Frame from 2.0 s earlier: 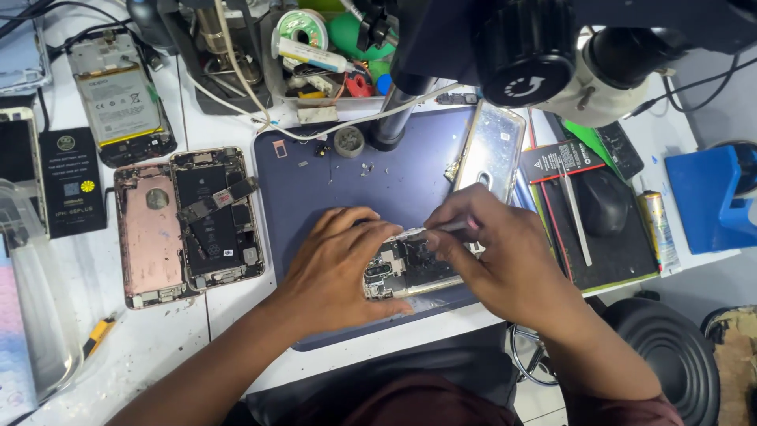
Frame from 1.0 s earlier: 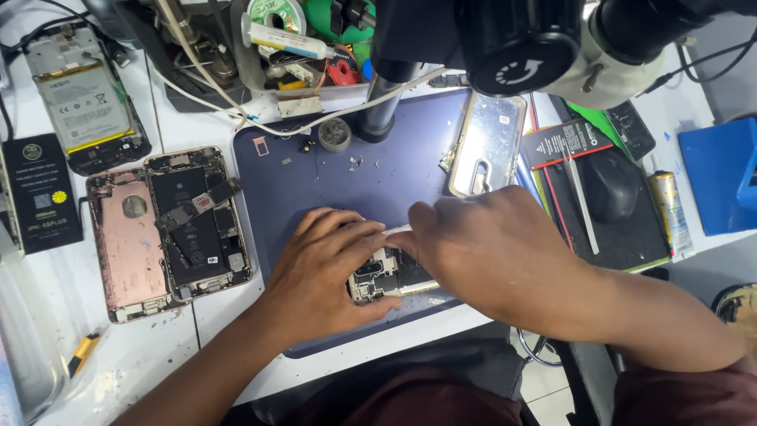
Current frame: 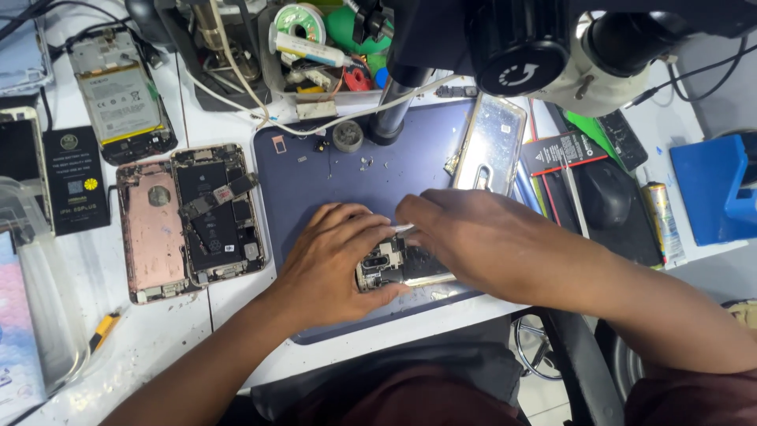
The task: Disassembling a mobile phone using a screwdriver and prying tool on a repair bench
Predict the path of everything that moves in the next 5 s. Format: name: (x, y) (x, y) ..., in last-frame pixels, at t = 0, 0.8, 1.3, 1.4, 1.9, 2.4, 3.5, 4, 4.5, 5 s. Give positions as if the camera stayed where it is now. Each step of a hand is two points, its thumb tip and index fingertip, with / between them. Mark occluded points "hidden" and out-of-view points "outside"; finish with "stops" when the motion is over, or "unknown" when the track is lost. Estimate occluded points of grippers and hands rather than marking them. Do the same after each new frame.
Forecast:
slim silver precision screwdriver: (405, 227) (391, 229) (386, 245) (385, 246) (385, 248) (384, 251) (380, 244) (375, 242) (363, 242) (376, 236)
left hand: (404, 290)/(395, 232) (340, 205)/(355, 196) (373, 271)/(370, 230) (377, 277)/(371, 234) (377, 279)/(372, 234) (377, 280)/(372, 234) (353, 209)/(350, 187) (368, 230)/(356, 205) (353, 216)/(354, 203) (362, 249)/(358, 231)
right hand: (411, 248)/(410, 235) (387, 235)/(402, 231) (393, 251)/(408, 246) (392, 251)/(408, 247) (411, 267)/(391, 259) (389, 267)/(399, 256) (383, 250)/(397, 246) (373, 255)/(408, 244) (386, 267)/(373, 241) (383, 240)/(381, 238)

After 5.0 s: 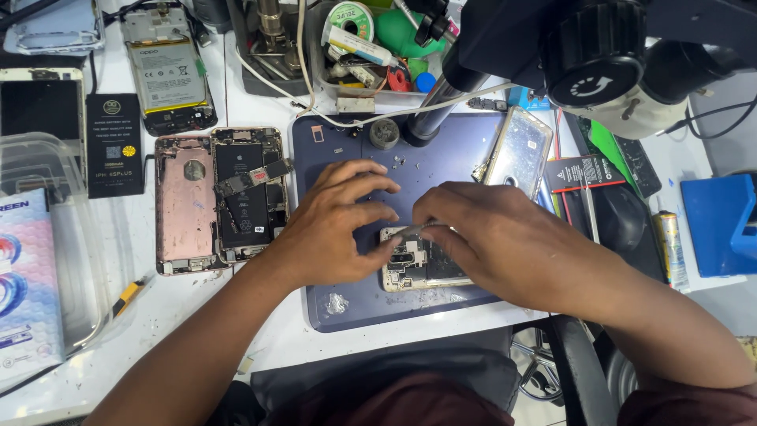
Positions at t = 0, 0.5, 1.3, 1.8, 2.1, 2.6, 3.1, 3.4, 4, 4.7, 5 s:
slim silver precision screwdriver: (420, 228) (410, 230) hidden hidden hidden (419, 224) (424, 213) (416, 219) (394, 224) (413, 218) (427, 202)
left hand: (395, 241)/(392, 224) (386, 202)/(382, 186) (382, 221)/(388, 204) (387, 220)/(386, 205) (394, 223)/(387, 203) (367, 224)/(380, 214) (378, 201)/(379, 191) (385, 214)/(381, 197) (386, 223)/(377, 207) (367, 224)/(381, 210) (392, 224)/(387, 215)
right hand: (427, 232)/(423, 231) (411, 235)/(423, 234) (416, 243)/(385, 223) (416, 251)/(378, 236) (408, 260)/(382, 227) (422, 228)/(417, 226) (425, 213)/(427, 211) (417, 221)/(422, 217) (410, 232)/(396, 218) (422, 222)/(409, 219) (432, 205)/(431, 197)

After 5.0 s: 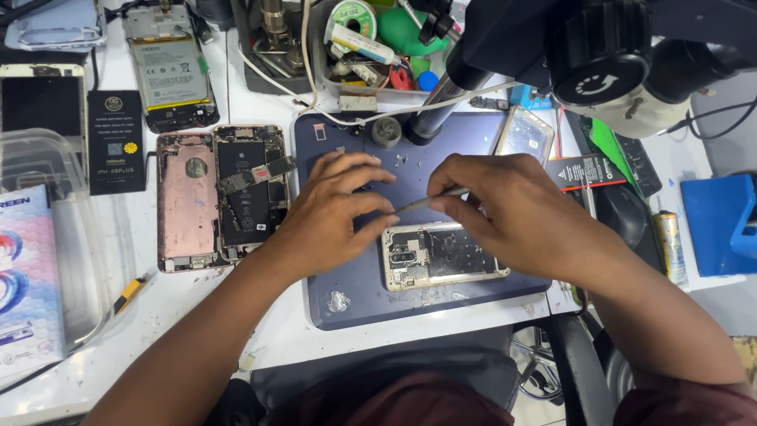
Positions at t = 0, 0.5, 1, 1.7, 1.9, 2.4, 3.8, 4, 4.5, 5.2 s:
slim silver precision screwdriver: (431, 200) (441, 267) (437, 280) (436, 280) (439, 279) (539, 223) (545, 230) (552, 229) (540, 216) (525, 214)
left hand: (394, 222)/(390, 214) (411, 253)/(402, 219) (413, 301)/(413, 229) (412, 302)/(414, 229) (415, 302)/(419, 233) (390, 197)/(387, 194) (433, 292)/(432, 229) (432, 296)/(432, 229) (434, 296)/(432, 237) (431, 294)/(428, 240)
right hand: (436, 203)/(435, 195) (449, 276)/(450, 272) (447, 282)/(484, 283) (473, 291)/(449, 289) (469, 291)/(448, 285) (516, 231)/(520, 225) (548, 240)/(539, 232) (552, 239)/(551, 238) (548, 220)/(553, 224) (538, 210)/(561, 229)

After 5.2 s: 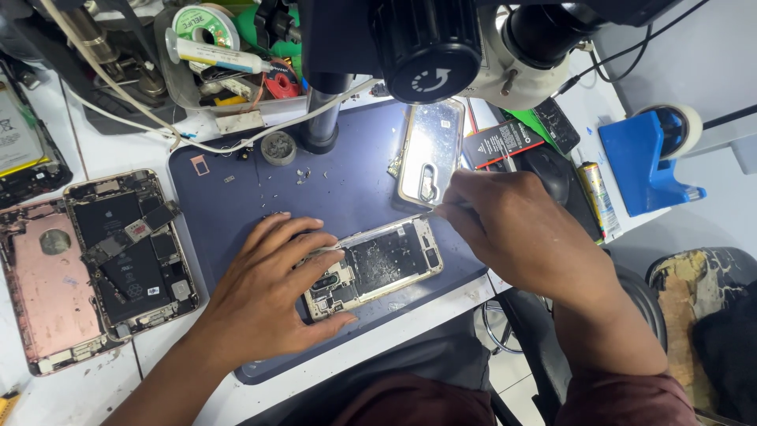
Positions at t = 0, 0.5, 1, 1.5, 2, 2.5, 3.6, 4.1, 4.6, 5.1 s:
slim silver precision screwdriver: (431, 213) (441, 208) (434, 211) (434, 209) (443, 206) (392, 243) (353, 256) (359, 324) (361, 324) (416, 263)
left hand: (355, 318)/(340, 261) (356, 317)/(340, 261) (354, 319)/(341, 262) (354, 319)/(340, 261) (354, 320)/(339, 260) (329, 263)/(331, 259) (320, 262)/(331, 253) (318, 259)/(320, 258) (318, 263)/(321, 262) (284, 220)/(281, 219)
right hand: (442, 206)/(469, 221) (445, 208)/(452, 214) (461, 213)/(441, 208) (451, 219)/(429, 205) (446, 210)/(440, 210) (402, 247)/(398, 243) (352, 263)/(337, 254) (338, 259)/(327, 258) (340, 259)/(328, 263) (422, 260)/(412, 257)

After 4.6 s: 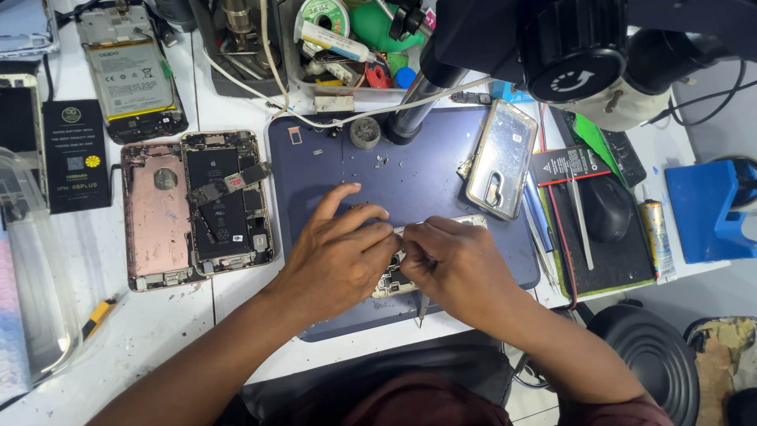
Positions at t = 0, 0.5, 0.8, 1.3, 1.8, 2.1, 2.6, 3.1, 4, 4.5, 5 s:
slim silver precision screwdriver: (423, 305) (493, 255) (525, 254) (560, 241) (541, 235) (523, 231) (515, 227) (520, 232) (534, 241) (541, 246) (523, 250)
left hand: (393, 242)/(394, 242) (368, 197)/(364, 196) (351, 175)/(352, 169) (423, 304)/(420, 229) (411, 294)/(414, 232) (405, 292)/(408, 232) (404, 293)/(407, 234) (415, 284)/(409, 232) (369, 215)/(348, 152) (374, 169)/(354, 153) (383, 176)/(371, 171)
right hand: (414, 242)/(401, 243) (500, 253)/(489, 249) (561, 223)/(541, 222) (556, 238)/(555, 231) (521, 236)/(541, 236) (505, 233)/(524, 235) (511, 235)/(512, 225) (520, 240)/(519, 235) (526, 246)/(528, 242) (540, 250)/(549, 245) (515, 253)/(525, 254)

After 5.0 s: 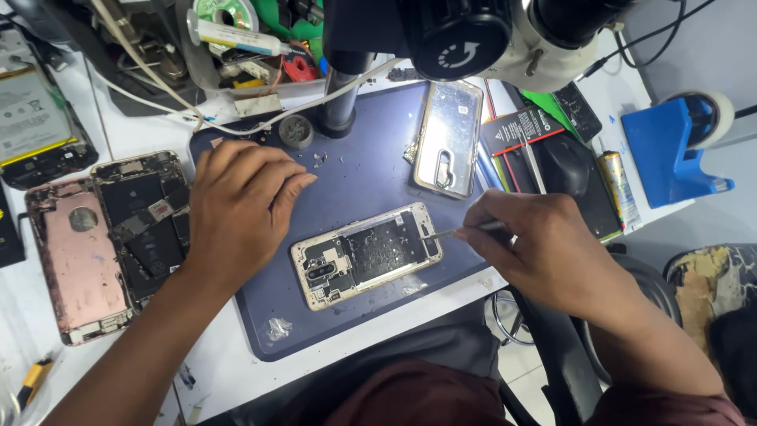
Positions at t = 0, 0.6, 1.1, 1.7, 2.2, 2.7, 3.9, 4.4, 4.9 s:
slim silver precision screwdriver: (468, 231) (464, 231) (454, 233) (448, 237) (453, 235) (462, 233) (456, 235) (458, 234) (438, 250)
left hand: (314, 175)/(300, 171) (375, 303)/(359, 228) (376, 303)/(358, 228) (375, 303)/(359, 229) (376, 303)/(358, 229) (380, 286)/(362, 236) (383, 292)/(369, 243) (383, 292)/(369, 242) (389, 266)/(381, 258)
right hand: (460, 236)/(471, 234) (454, 237)/(471, 235) (448, 240)/(465, 237) (452, 249)/(446, 225) (461, 246)/(445, 227) (470, 243)/(452, 233) (454, 241)/(473, 239) (463, 243)/(450, 226) (441, 260)/(439, 247)

